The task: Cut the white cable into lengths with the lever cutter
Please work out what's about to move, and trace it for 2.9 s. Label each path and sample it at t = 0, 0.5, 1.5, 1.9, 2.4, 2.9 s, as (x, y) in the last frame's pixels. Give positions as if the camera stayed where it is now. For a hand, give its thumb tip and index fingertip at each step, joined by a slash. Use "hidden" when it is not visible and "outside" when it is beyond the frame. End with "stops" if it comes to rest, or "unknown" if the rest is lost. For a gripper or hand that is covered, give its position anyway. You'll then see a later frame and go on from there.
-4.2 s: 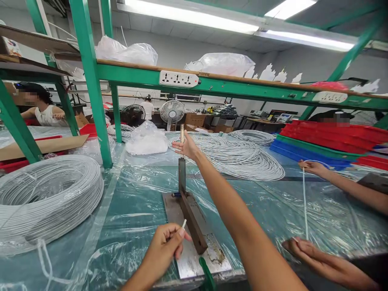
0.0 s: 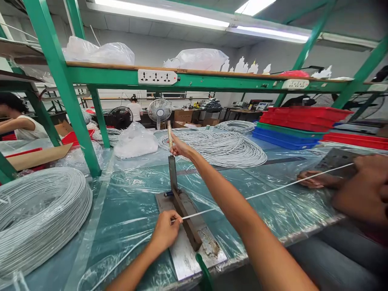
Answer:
lever cutter arm with handle: (171, 144) (221, 213) (216, 262) (215, 189) (168, 143) (165, 147)
white cable: (181, 219) (182, 217) (178, 221) (175, 219) (169, 230) (125, 203)
left hand: (181, 219)/(183, 226) (186, 214)/(178, 222) (185, 215)/(178, 224) (178, 217)/(179, 224) (170, 227)/(173, 241) (128, 200)/(136, 215)
right hand: (173, 132)/(166, 143) (222, 202)/(212, 204) (217, 277)/(216, 272) (233, 165)/(206, 183) (169, 130)/(165, 138) (152, 208)/(146, 201)

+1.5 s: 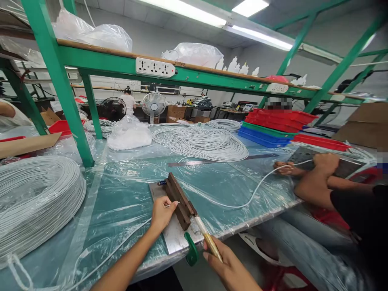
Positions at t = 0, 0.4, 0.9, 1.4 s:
lever cutter arm with handle: (204, 232) (208, 170) (165, 133) (163, 136)
white cable: (172, 204) (170, 201) (165, 210) (127, 184)
left hand: (178, 198)/(171, 207) (173, 198)/(173, 206) (166, 207)/(168, 220) (130, 181)/(137, 195)
right hand: (204, 245)/(203, 242) (224, 151)/(199, 168) (165, 121)/(161, 129) (150, 191)/(144, 186)

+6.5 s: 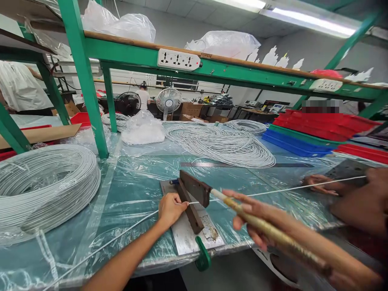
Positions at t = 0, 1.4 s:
lever cutter arm with handle: (230, 202) (222, 163)
white cable: (184, 204) (172, 195)
left hand: (187, 203)/(180, 208) (176, 193)/(169, 201)
right hand: (235, 201)/(223, 194) (249, 142)/(215, 160)

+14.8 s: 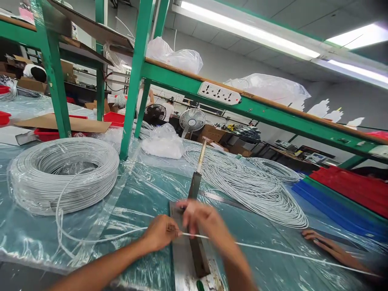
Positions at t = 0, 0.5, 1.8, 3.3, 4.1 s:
lever cutter arm with handle: (201, 160) hidden (243, 271) (257, 235) (209, 159)
white cable: (180, 234) (181, 231) (197, 236) (193, 236) (188, 226)
left hand: (180, 234)/(180, 238) (180, 232)/(184, 236) (196, 234)/(188, 238) (198, 234)/(186, 241) (190, 224)/(181, 240)

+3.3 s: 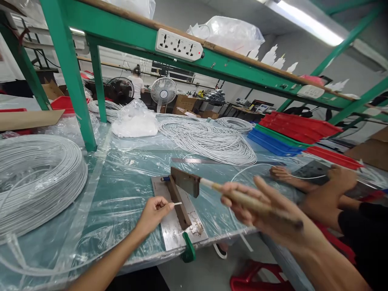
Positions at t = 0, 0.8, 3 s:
lever cutter arm with handle: (221, 189) (175, 129) (168, 132)
white cable: (172, 205) (163, 201) (154, 202)
left hand: (176, 203)/(167, 211) (163, 200)/(159, 216) (90, 208)/(77, 225)
right hand: (243, 175)/(217, 185) (171, 130)/(173, 125) (210, 188)/(200, 195)

